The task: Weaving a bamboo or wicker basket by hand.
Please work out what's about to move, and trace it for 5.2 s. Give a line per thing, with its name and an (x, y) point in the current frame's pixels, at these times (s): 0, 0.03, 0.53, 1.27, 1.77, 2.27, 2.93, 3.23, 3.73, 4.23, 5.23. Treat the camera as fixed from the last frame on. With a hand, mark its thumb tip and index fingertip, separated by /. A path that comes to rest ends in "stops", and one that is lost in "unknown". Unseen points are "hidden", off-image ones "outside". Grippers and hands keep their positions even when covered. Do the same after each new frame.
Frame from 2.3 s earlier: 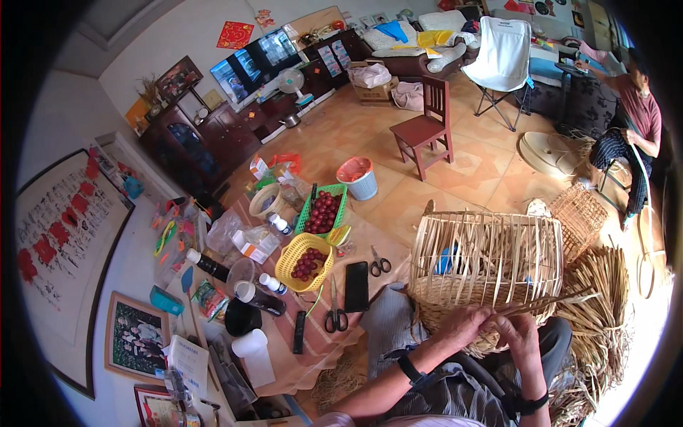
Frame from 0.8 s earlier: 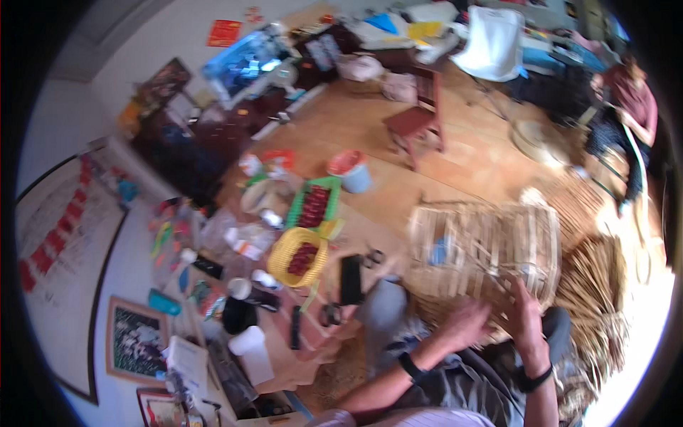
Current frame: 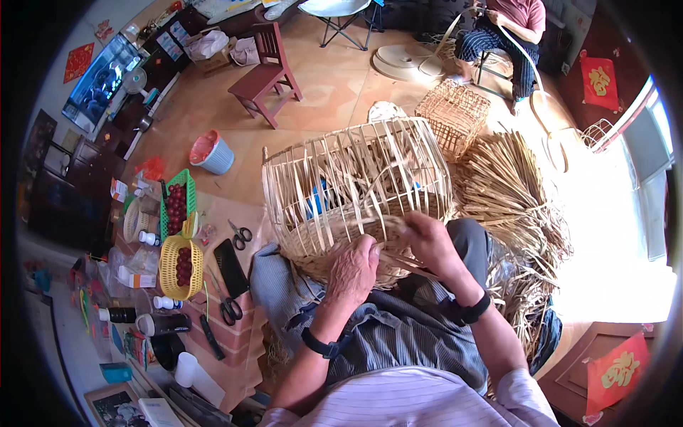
partly woven wicker basket: (355, 201) (356, 201) (362, 202) (356, 199) (351, 205) (350, 202) (353, 202) (354, 204) (357, 205) (362, 198) (373, 193)
left hand: (378, 247)/(370, 248) (378, 247)/(371, 247) (373, 264)/(367, 261) (340, 259)/(354, 242) (365, 265)/(370, 247) (368, 254)/(367, 241) (387, 252)/(369, 232) (382, 257)/(373, 245) (374, 253)/(371, 253) (368, 256)/(365, 249) (339, 255)/(339, 251)
right hand: (396, 231)/(399, 229) (401, 230)/(402, 233) (422, 233)/(423, 262) (417, 299)/(417, 275) (429, 273)/(424, 278) (383, 226)/(382, 231) (374, 226)/(380, 228) (378, 225)/(376, 219) (415, 246)/(416, 239) (415, 230)/(415, 245) (505, 334)/(503, 336)

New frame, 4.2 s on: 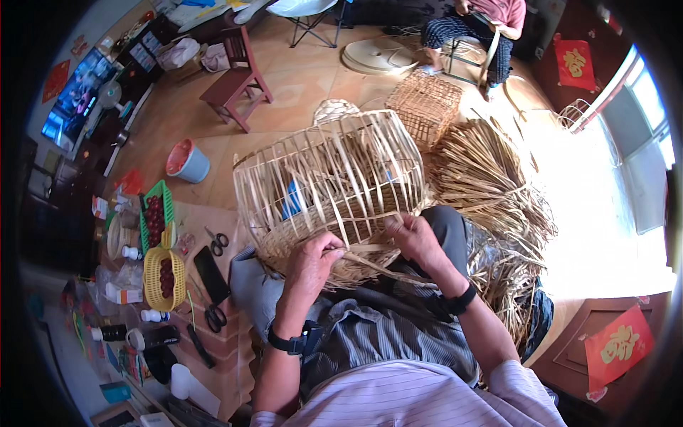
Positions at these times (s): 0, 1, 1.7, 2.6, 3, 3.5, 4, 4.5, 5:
partly woven wicker basket: (331, 194) (344, 189) (343, 184) (335, 192) (325, 200) (325, 201) (326, 201) stops
dried straw strip: hidden hidden (470, 254) (507, 250) (395, 242) (398, 233) (395, 262) (394, 203) (353, 206)
left hand: (342, 252)/(339, 245) (314, 253)/(314, 249) (308, 262)/(310, 253) (331, 253)/(332, 247) (338, 249)/(337, 236) (344, 247)/(343, 238) (354, 259)/(350, 238) (354, 250)/(344, 233) (362, 262)/(348, 238)
right hand: (388, 222)/(389, 237) (495, 318)/(493, 321) (448, 269)/(457, 264) (504, 250)/(504, 236) (404, 255)/(402, 243) (378, 245)/(381, 236) (426, 267)/(420, 271) (357, 223)/(356, 222) (347, 220)/(350, 214)

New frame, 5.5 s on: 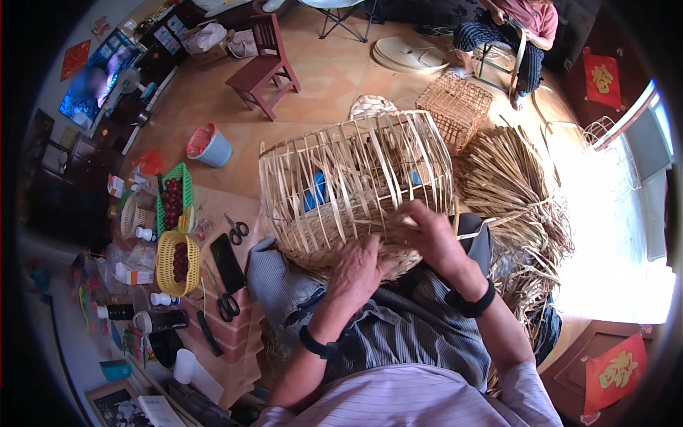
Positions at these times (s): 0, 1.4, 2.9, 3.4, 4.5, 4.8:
left hand: (392, 259)/(378, 238) (373, 238)/(373, 219) (380, 240)/(386, 230) (379, 237)/(387, 231) (381, 253)/(387, 241) (384, 248)/(379, 238)
right hand: (399, 229)/(398, 215) (391, 233)/(396, 230) (426, 249)/(430, 243) (399, 272)/(408, 259) (406, 253)/(402, 259) (487, 199)/(473, 189)

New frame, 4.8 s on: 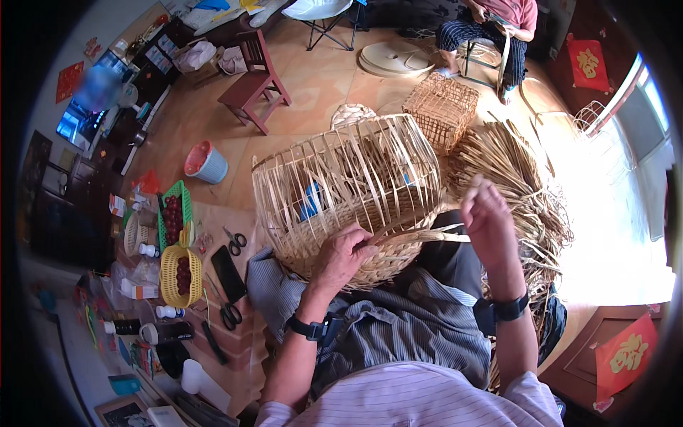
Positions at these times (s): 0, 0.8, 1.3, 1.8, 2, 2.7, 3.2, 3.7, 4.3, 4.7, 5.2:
partly woven wicker basket: (347, 199) (346, 200) (345, 202) (347, 200) (354, 202) (361, 195) (367, 189) (365, 187) (365, 186) (365, 192) (354, 199)
dried straw strip: hidden hidden hidden hidden hidden hidden hidden (472, 262) (533, 248) (520, 248) (425, 259)
left hand: (375, 249)/(370, 240) (378, 248)/(374, 233) (382, 257)/(383, 238) (382, 261)/(388, 240) (370, 268)/(379, 251) (350, 262)/(349, 239) (332, 253)/(328, 250) (325, 254)/(320, 253) (328, 255)/(323, 253) (333, 251)/(337, 244) (357, 252)/(355, 236)
right hand: (468, 193)/(454, 184) (382, 218)/(383, 215) (383, 228)/(378, 207) (401, 244)/(408, 235) (387, 260)/(399, 252) (389, 250)/(387, 257) (490, 252)/(475, 267) (471, 267)/(479, 267) (552, 268)/(549, 261) (524, 242)/(529, 239) (384, 249)/(389, 244)

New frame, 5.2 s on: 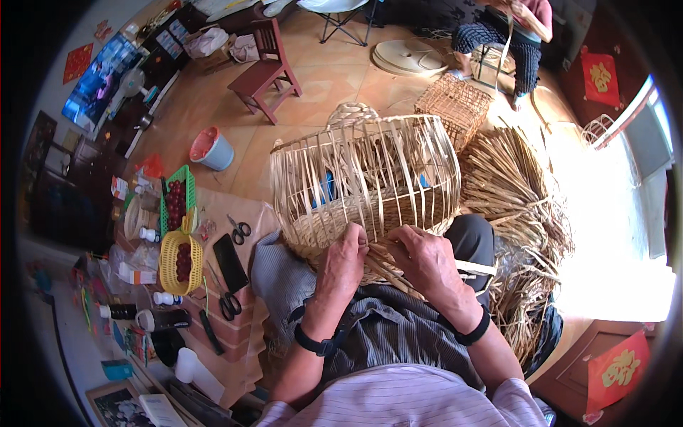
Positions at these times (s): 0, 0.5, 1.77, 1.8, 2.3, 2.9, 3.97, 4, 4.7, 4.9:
partly woven wicker basket: (365, 194) (353, 200) (362, 195) (362, 194) (365, 191) (362, 196) (358, 198) (359, 198) (351, 201) (350, 200)
dried straw strip: (432, 259) (441, 252) (445, 240) (446, 235) (425, 262) (426, 249) (480, 204) (480, 207) (415, 173) (400, 185)
left hand: (364, 248)/(363, 232) (361, 242)/(370, 224) (358, 248)/(361, 243) (357, 248)/(362, 243) (364, 247)/(369, 236) (365, 245)/(372, 240) (369, 247)/(369, 240) (369, 246)/(369, 239) (376, 262)/(374, 234) (378, 256)/(378, 238)
right hand: (393, 246)/(398, 242) (385, 236)/(389, 234) (380, 259)/(387, 243) (381, 257)/(387, 241) (403, 270)/(413, 263) (384, 286)/(394, 271) (382, 257)/(387, 250) (378, 249)/(382, 244) (385, 225)/(376, 217) (388, 226)/(384, 220)

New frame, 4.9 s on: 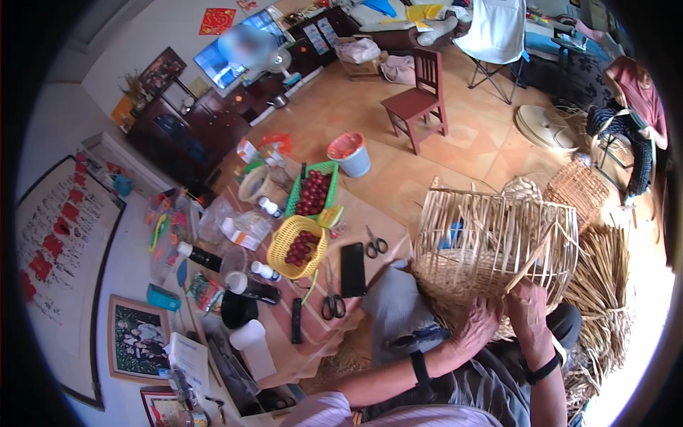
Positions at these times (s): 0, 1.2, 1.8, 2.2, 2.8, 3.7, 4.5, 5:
partly woven wicker basket: (494, 259) (497, 258) (504, 261) (504, 261) (510, 260) (507, 258) (510, 256) (500, 261)
dried straw strip: (531, 259) (518, 282) (485, 261) (577, 302) hidden hidden hidden hidden
left hand: (486, 315)/(493, 298) (484, 311)/(496, 302) (460, 291)/(472, 281) (451, 290)/(465, 284) (483, 308)/(503, 297) (499, 316)/(498, 305) (495, 309)/(497, 298) (496, 312)/(501, 295)
right hand: (509, 292)/(507, 286) (522, 309)/(532, 297) (518, 333)/(515, 344) (585, 330)/(585, 323) (491, 344)/(494, 347) (618, 316)/(595, 328) (520, 302)/(519, 304) (515, 287)/(515, 280)

